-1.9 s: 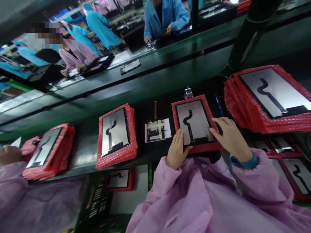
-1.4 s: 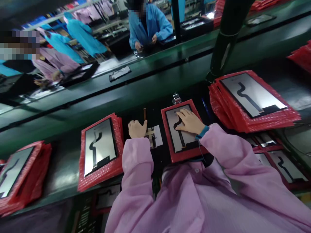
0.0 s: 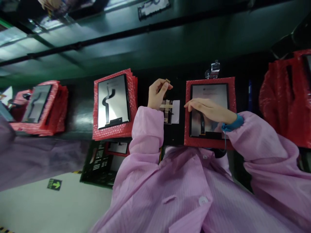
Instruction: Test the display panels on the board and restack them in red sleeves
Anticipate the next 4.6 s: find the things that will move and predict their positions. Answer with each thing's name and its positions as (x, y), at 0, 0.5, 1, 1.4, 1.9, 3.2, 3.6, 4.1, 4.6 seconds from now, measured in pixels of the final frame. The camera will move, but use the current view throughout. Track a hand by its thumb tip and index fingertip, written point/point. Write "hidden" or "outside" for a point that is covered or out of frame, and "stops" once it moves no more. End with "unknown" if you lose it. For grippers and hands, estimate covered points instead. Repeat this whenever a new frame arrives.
orange flex cable of the test board: (167, 84) (179, 100) (182, 105) (184, 106) (183, 106) (184, 107) (173, 103) stops
left hand: (168, 81)/(169, 85) (178, 97)/(178, 102) (181, 103)/(181, 108) (181, 104)/(181, 108) (181, 105)/(179, 110) (184, 107)/(183, 109) (162, 118)/(165, 114) (168, 123)/(172, 115) (195, 135)/(197, 125)
right hand: (190, 103)/(188, 113) (188, 107)/(191, 113) (186, 107)/(187, 111) (186, 108)/(186, 111) (185, 108)/(186, 111) (184, 109)/(184, 111) (231, 113)/(228, 109) (232, 131)/(231, 126) (231, 131)/(233, 122)

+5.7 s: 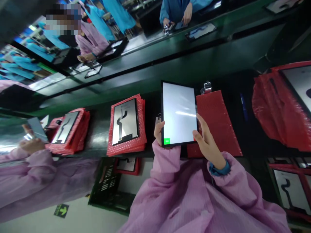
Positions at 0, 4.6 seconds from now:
display panel with black ribbon cable: (179, 113) (191, 114)
right hand: (194, 130)/(196, 115) (212, 93)/(213, 91)

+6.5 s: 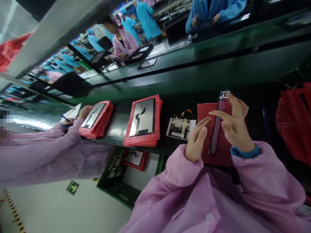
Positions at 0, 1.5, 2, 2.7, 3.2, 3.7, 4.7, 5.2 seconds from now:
display panel with black ribbon cable: (216, 126) (227, 132) (220, 131) (220, 130) (220, 130) (220, 130) (223, 133) (223, 126)
red bubble-wrap sleeve: (219, 135) (219, 135) (219, 135) (219, 135) (219, 135) (219, 135) (221, 133) (219, 122)
orange flex cable of the test board: (189, 112) (189, 112) (196, 118) (193, 123) (195, 124) (195, 124) (185, 107) (185, 107)
right hand: (222, 122)/(208, 114) (244, 135)/(246, 133) (208, 124)/(214, 124) (197, 124)/(198, 127) (198, 126)/(199, 129) (196, 125)/(198, 128) (237, 102)/(236, 103) unknown

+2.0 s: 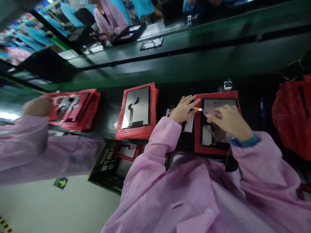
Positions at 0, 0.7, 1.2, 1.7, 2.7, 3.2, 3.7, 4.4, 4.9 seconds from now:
display panel with black ribbon cable: (220, 123) (220, 122) (220, 122) (220, 122) (222, 125) (225, 117) (146, 106) (134, 111) (134, 111)
red bubble-wrap sleeve: (219, 124) (219, 124) (219, 124) (219, 124) (220, 125) (220, 113) (143, 106) (134, 114) (134, 114)
orange flex cable of the test board: (196, 109) (193, 114) (194, 116) (194, 115) (183, 98) stops
left hand: (196, 110)/(198, 102) (194, 115)/(195, 112) (193, 115)/(193, 119) (194, 114)/(193, 118) (214, 143)/(210, 124) (210, 137)/(197, 120) (132, 119)/(134, 117) (147, 125)/(147, 120) (246, 154)/(254, 153)
right hand: (208, 116)/(214, 116) (197, 115)/(197, 119) (197, 118)/(198, 120) (196, 116)/(197, 120) (237, 93)/(236, 94) unknown

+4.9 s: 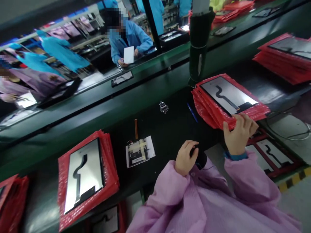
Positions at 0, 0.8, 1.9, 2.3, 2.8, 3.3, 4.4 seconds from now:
display panel with black ribbon cable: (228, 95) (208, 113) (174, 133) (176, 134) (175, 133) (176, 134) (172, 133)
red bubble-wrap sleeve: (230, 98) (210, 116) (173, 136) stops
orange flex cable of the test board: (136, 129) (136, 129) (136, 129) (136, 129) (132, 128) (133, 127) (145, 132)
left hand: (196, 148)/(199, 144) (204, 126)/(196, 119) (174, 160)/(164, 148) (156, 147)/(154, 143) (136, 129)/(134, 130) (131, 124)/(135, 124) (144, 131)/(146, 136)
right hand: (225, 122)/(229, 118) (227, 129)/(230, 123) (186, 138)/(185, 131) (179, 134)/(178, 126) (165, 140)/(163, 125) (165, 140)/(162, 126) (154, 133)/(156, 138)

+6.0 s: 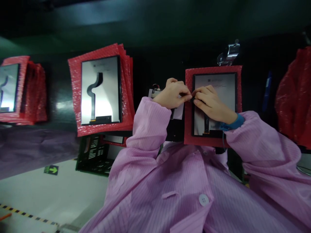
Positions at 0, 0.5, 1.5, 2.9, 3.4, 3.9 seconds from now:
display panel with black ribbon cable: (215, 105) (215, 105) (215, 105) (185, 108) (198, 94) (200, 97)
orange flex cable of the test board: (189, 95) (188, 95) (175, 95) hidden hidden hidden
left hand: (190, 98)/(188, 100) (191, 98)/(189, 98) (169, 117)/(173, 108) (170, 94)/(171, 76) unknown
right hand: (193, 100)/(191, 103) (193, 101)/(191, 102) (233, 127)/(237, 115) (189, 148)/(182, 121) (207, 124)/(210, 100) (187, 112)/(202, 72)

